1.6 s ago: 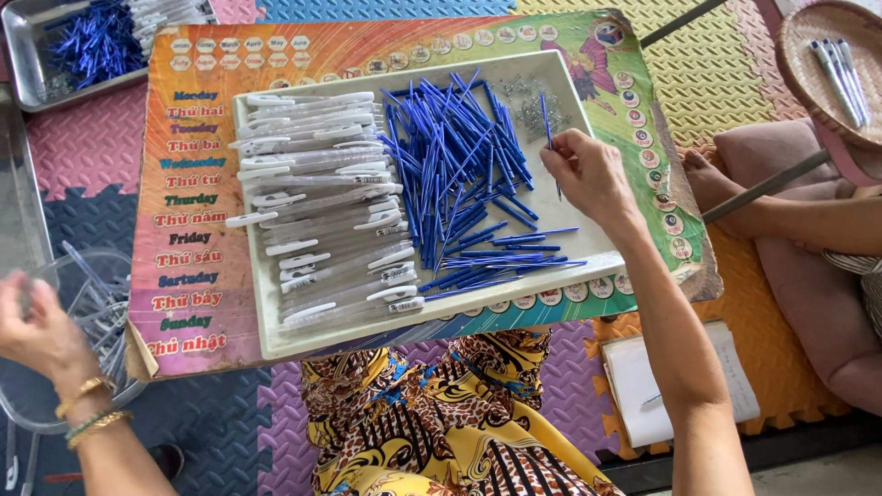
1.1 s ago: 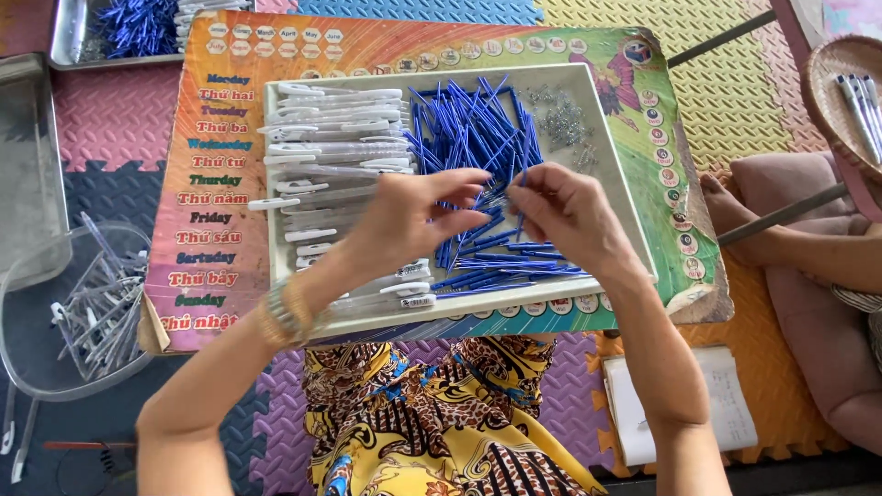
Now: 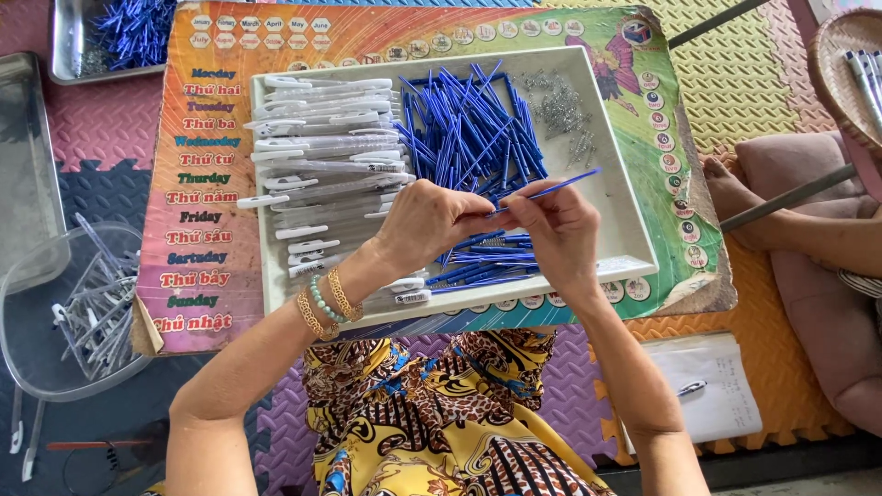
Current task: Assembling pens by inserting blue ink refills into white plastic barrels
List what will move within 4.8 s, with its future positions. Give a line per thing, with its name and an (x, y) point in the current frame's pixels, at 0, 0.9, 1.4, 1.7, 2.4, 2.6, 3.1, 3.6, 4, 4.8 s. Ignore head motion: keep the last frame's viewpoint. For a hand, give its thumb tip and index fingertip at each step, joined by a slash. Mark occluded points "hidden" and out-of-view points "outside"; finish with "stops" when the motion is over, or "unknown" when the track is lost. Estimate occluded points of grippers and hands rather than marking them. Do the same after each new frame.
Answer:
thin blue ink refill: (547, 190) (556, 186) (465, 186) (482, 177) hidden hidden hidden hidden hidden hidden
white pen barrel: hidden (366, 210) (368, 213) (374, 216) (379, 196) (371, 196) (413, 211) (421, 219) stops
dark blue pen plunger: hidden hidden hidden hidden hidden hidden (467, 196) (503, 185) (490, 192) (480, 198)
left hand: (498, 223)/(498, 215) (364, 228)/(365, 209) (369, 220)/(373, 211) (376, 215)/(383, 207) (379, 205)/(380, 167) (369, 201)/(370, 162) (433, 230)/(432, 206) (435, 229)/(448, 201) (430, 235)/(447, 202) (433, 237)/(447, 207)
right hand: (512, 200)/(512, 197) (525, 191)/(520, 191) (450, 189)/(447, 187) (462, 181)/(458, 178) (430, 243)/(439, 200) (430, 249)/(442, 213) (475, 203)/(488, 184) (534, 174)/(527, 170) (497, 187)/(496, 178) (477, 198)/(493, 176)

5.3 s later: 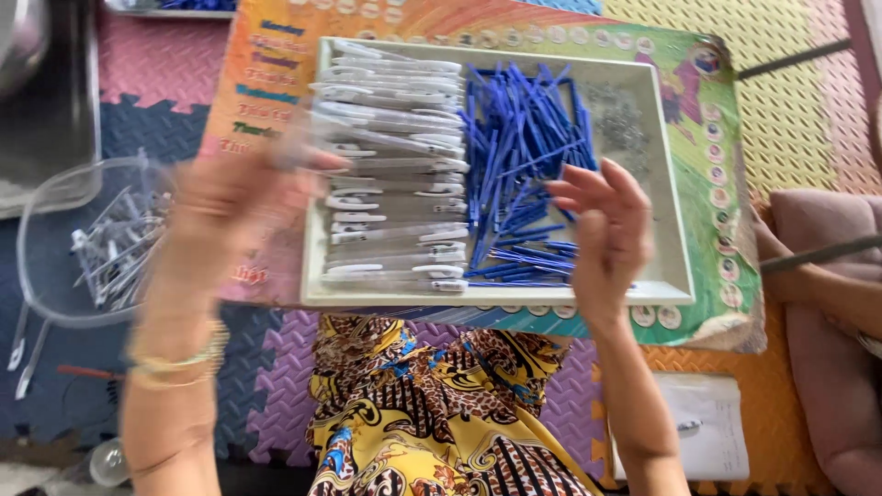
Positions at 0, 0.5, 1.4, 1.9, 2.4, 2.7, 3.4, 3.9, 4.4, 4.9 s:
clear plastic tub of pens: (99, 241) (99, 241) (131, 114) (137, 78) (146, 94) stops
white pen barrel: (294, 149) (100, 261) hidden hidden hidden hidden hidden hidden hidden hidden
thin blue ink refill: hidden hidden hidden hidden (530, 173) (541, 171) (463, 84) (470, 96) (479, 105) (532, 163)
left hand: (302, 186)/(317, 157) (84, 261)/(19, 282) (169, 162)/(168, 168) (135, 108)/(80, 132) (519, 188)/(520, 156) (527, 183)/(541, 164) (489, 119)/(481, 104) (498, 128)/(489, 113) (506, 142)/(502, 122) (419, 205)/(426, 184)
right hand: (592, 211)/(604, 170) (591, 223)/(587, 209) (594, 199)/(590, 191) (557, 168)/(550, 137) (568, 163)/(551, 160) (685, 153)/(713, 121) (621, 174)/(627, 168) (509, 186)/(511, 169) (507, 186)/(510, 171) (500, 186)/(500, 170)

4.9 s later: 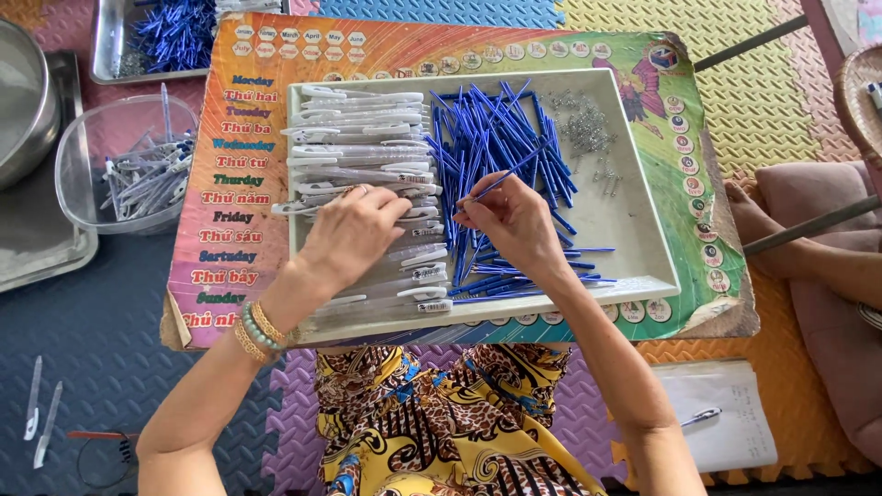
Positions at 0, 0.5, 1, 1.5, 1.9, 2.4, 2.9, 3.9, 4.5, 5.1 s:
white pen barrel: hidden (396, 232) (395, 217) (415, 188) (434, 192) (420, 188) (432, 201) stops
dark blue pen plunger: hidden hidden hidden hidden hidden (519, 174) (540, 164) (524, 175) (515, 179) (509, 186)
left hand: (398, 234)/(401, 213) (396, 241)/(400, 220) (408, 221)/(415, 205) (421, 196)/(426, 175) (438, 198)/(447, 175) (424, 189)/(435, 157) (443, 209)/(454, 179) (444, 214)/(460, 183) (445, 214)/(459, 184) (446, 215)/(459, 193)
right hand: (468, 208)/(467, 192) (448, 219)/(451, 206) (446, 211)/(452, 196) (499, 187)/(495, 155) (474, 195)/(483, 163) (506, 192)/(507, 175) (541, 163)/(547, 152) (537, 166)/(543, 161) (522, 176)/(529, 163) (510, 189)/(511, 172)

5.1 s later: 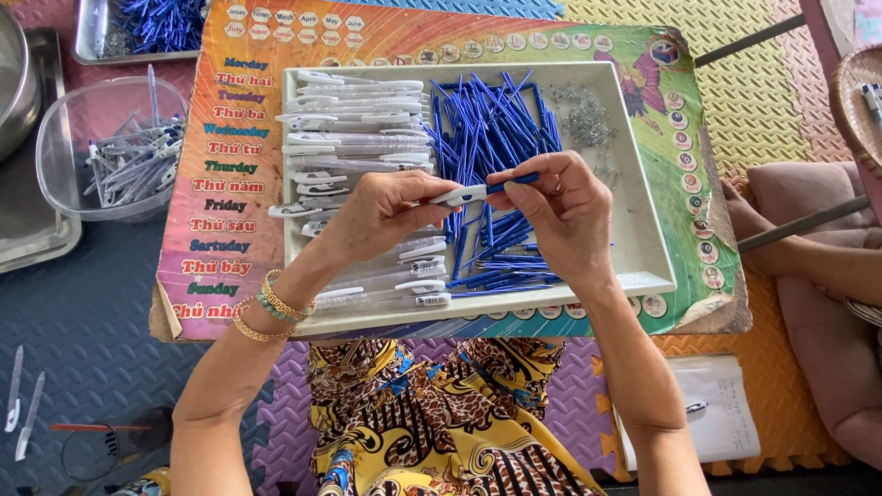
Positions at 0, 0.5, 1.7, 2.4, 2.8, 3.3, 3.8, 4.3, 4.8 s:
clear plastic tub of pens: (113, 147) (113, 147) (113, 147) (113, 147) (113, 147) (113, 147) (113, 147) (109, 126) (126, 144)
white pen barrel: (436, 201) (440, 198) (439, 199) (273, 122) (54, 165) (82, 183) hidden hidden hidden
dark blue pen plunger: (511, 183) (515, 178) (511, 182) (144, 141) outside (16, 194) hidden hidden hidden
left hand: (445, 211)/(459, 189) (446, 207)/(459, 181) (447, 210)/(459, 183) (274, 140)/(271, 110) (36, 151)/(31, 146) (70, 177)/(57, 190) (176, 190)/(135, 160) (186, 181)/(176, 175) (182, 187)/(176, 189)
right hand: (512, 186)/(513, 169) (511, 178)/(519, 167) (505, 184)/(515, 170) (509, 182)/(504, 163) (478, 198)/(485, 173) (480, 203)/(484, 196) (490, 195)/(499, 171) (620, 151)/(610, 140) (602, 168)/(612, 162)

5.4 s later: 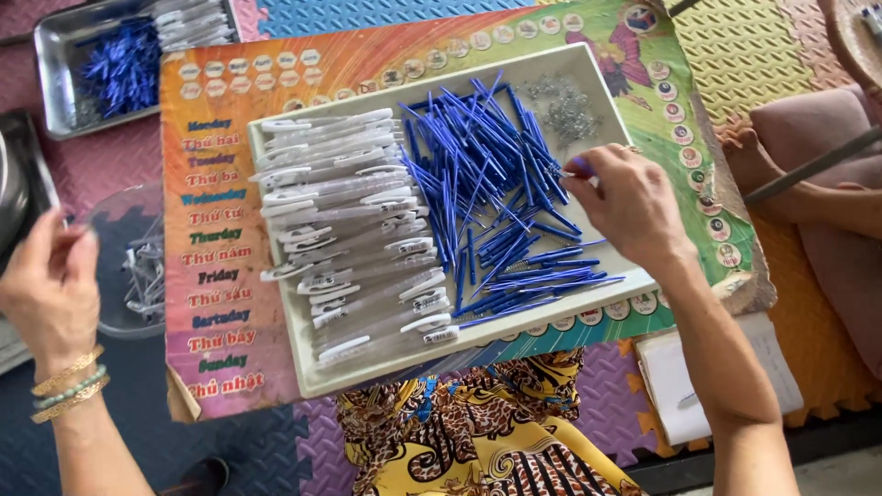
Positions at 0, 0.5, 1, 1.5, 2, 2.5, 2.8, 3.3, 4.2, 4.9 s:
thin blue ink refill: (580, 165) (564, 220) (577, 233) (647, 212) (641, 222) (625, 222) (619, 222) (528, 226) (486, 224) hidden
white pen barrel: hidden hidden hidden hidden hidden hidden hidden hidden (383, 254) (410, 242)
small metal spring: (565, 174) (535, 221) (540, 217) (534, 222) (529, 227) (539, 234) (539, 233) (474, 245) (442, 241) hidden
left hand: (83, 238)/(66, 211) (533, 231)/(543, 222) (534, 220)/(545, 207) (523, 223)/(539, 212) (521, 228)/(538, 216) (528, 232)/(546, 221) (526, 234)/(543, 222) (453, 249)/(453, 215) (392, 262)/(389, 247) (415, 254)/(419, 231)
right hand: (565, 180)/(569, 171) (543, 224)/(540, 218) (545, 250)/(544, 253) (727, 185)/(647, 184) (744, 202)/(667, 192) (728, 210)/(653, 194) (725, 209)/(647, 196) (538, 210)/(510, 216) (498, 206)/(476, 211) (461, 243)/(449, 195)

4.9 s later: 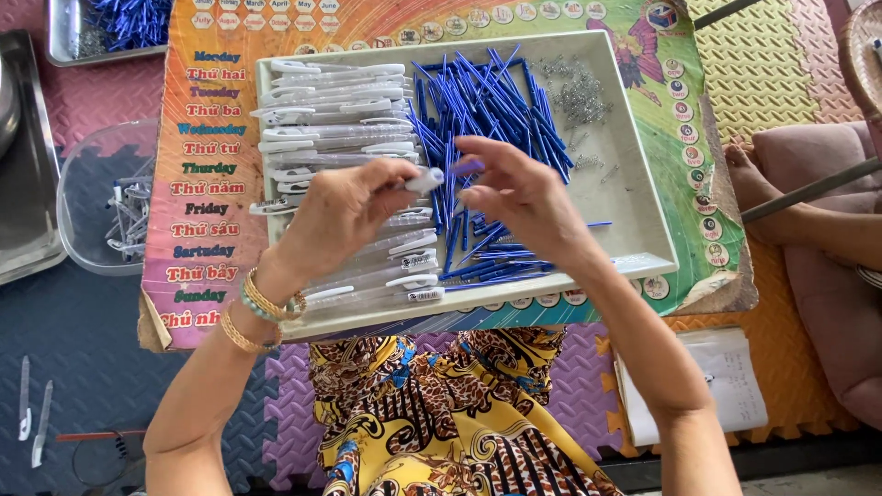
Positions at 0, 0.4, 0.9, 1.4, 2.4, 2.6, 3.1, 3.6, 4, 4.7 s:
white pen barrel: (411, 186) (409, 159) (422, 189) (430, 205) (426, 202) (427, 202) (434, 207) (435, 202) (418, 198) (103, 273)
dark blue pen plunger: hidden hidden (508, 211) (557, 179) (515, 183) (512, 185) (510, 194) (506, 185) (474, 181) hidden
left hand: (414, 200)/(421, 176) (412, 186)/(411, 138) (430, 196)/(443, 170) (443, 215)/(456, 188) (436, 217)/(451, 190) (439, 217)/(453, 191) (444, 216)/(457, 196) (445, 212)/(455, 191) (409, 211)/(423, 192) (79, 255)/(78, 260)
right hand: (462, 193)/(456, 144) (511, 233)/(507, 224) (518, 216)/(512, 205) (527, 191)/(543, 178) (530, 178)/(522, 165) (519, 185)/(513, 167) (501, 194)/(494, 177) (509, 190)/(516, 163) (497, 209)/(497, 154) (518, 209)/(503, 192)

